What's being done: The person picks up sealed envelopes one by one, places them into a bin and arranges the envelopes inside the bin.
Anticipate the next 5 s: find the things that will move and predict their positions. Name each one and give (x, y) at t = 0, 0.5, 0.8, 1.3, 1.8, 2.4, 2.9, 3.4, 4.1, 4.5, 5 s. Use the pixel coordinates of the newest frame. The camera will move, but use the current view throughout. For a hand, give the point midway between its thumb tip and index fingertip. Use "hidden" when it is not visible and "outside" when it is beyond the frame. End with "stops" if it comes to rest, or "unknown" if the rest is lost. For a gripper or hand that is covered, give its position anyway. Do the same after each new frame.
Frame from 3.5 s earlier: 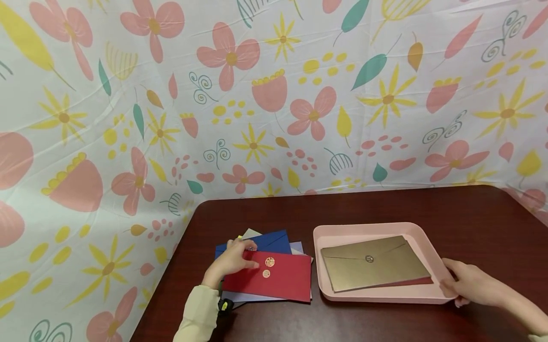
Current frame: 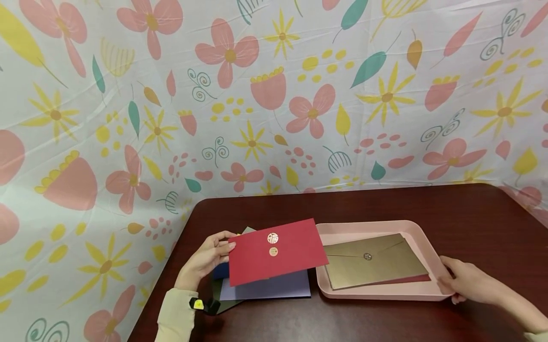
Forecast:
red envelope with gold emblems: (277, 252) (287, 251) (292, 252) (305, 253) (312, 253) (323, 257) (328, 259) (335, 257) (345, 259) (351, 258) (365, 257)
left hand: (246, 243) (255, 241) (260, 242) (272, 240) (279, 238) (290, 240) (295, 242) (302, 239) (309, 245) (314, 246) (325, 245)

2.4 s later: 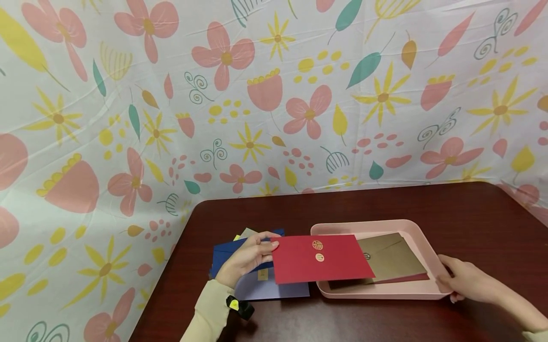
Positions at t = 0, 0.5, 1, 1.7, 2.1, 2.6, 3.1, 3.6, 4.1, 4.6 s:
red envelope with gold emblems: (321, 257) (326, 259) (334, 257) (343, 259) (350, 258) (364, 257) (373, 260) stops
dark blue envelope: (226, 255) (226, 255) (226, 255) (226, 255) (226, 255) (226, 255) (226, 255) (226, 255) (226, 255) (250, 254)
left hand: (289, 241) (293, 242) (301, 240) (307, 245) (312, 246) (323, 245) (312, 242) (280, 244) (243, 243) (236, 249)

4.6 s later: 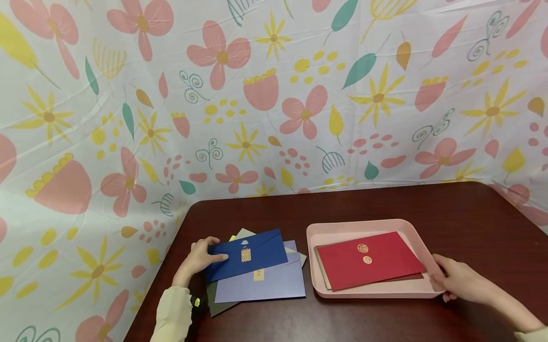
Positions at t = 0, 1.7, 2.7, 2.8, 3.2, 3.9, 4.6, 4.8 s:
dark blue envelope: (247, 255) (239, 254) (236, 251) (235, 251) (236, 251) (240, 249) (248, 254) (251, 255)
left hand: (232, 250) (222, 248) (216, 245) (216, 246) (216, 246) (217, 245) (224, 247) (226, 247)

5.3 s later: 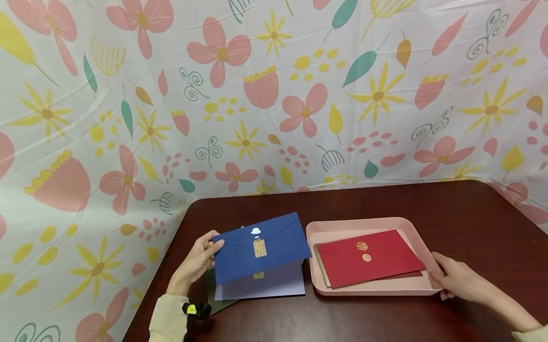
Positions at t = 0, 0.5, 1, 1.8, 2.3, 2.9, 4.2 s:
dark blue envelope: (261, 248) (267, 250) (273, 251) (281, 249) (289, 248) (304, 248) (328, 256)
left hand: (232, 245) (238, 246) (244, 245) (250, 243) (257, 240) (271, 239) (295, 239)

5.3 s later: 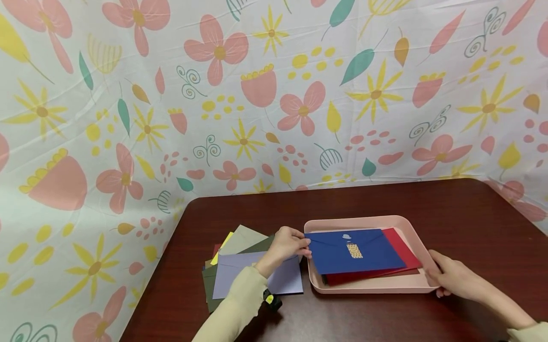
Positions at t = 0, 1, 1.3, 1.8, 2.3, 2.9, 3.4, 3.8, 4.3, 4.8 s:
lavender envelope with gold sticker: (241, 265) (241, 265) (241, 265) (254, 270) (254, 271) (250, 267) (245, 257) (254, 252) (267, 252) (283, 250)
left hand: (318, 239) (282, 235) (264, 248) (243, 267) (236, 270) (228, 260) (222, 251) (232, 247) (244, 247) (252, 246)

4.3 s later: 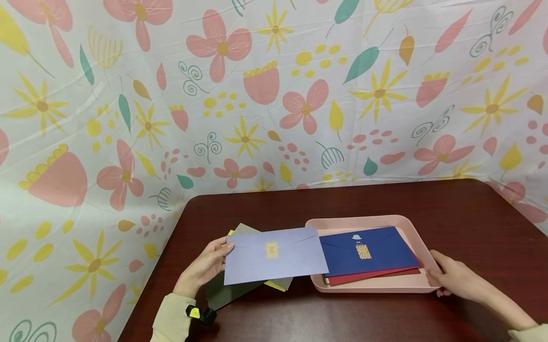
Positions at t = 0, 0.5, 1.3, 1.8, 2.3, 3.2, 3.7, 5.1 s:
lavender envelope with gold sticker: (274, 253) (289, 252) (311, 252) (320, 253) (324, 254) (333, 252) (340, 251) (362, 253)
left hand: (245, 246) (253, 245) (276, 244) (283, 241) (286, 240) (303, 242) (306, 246) (302, 242)

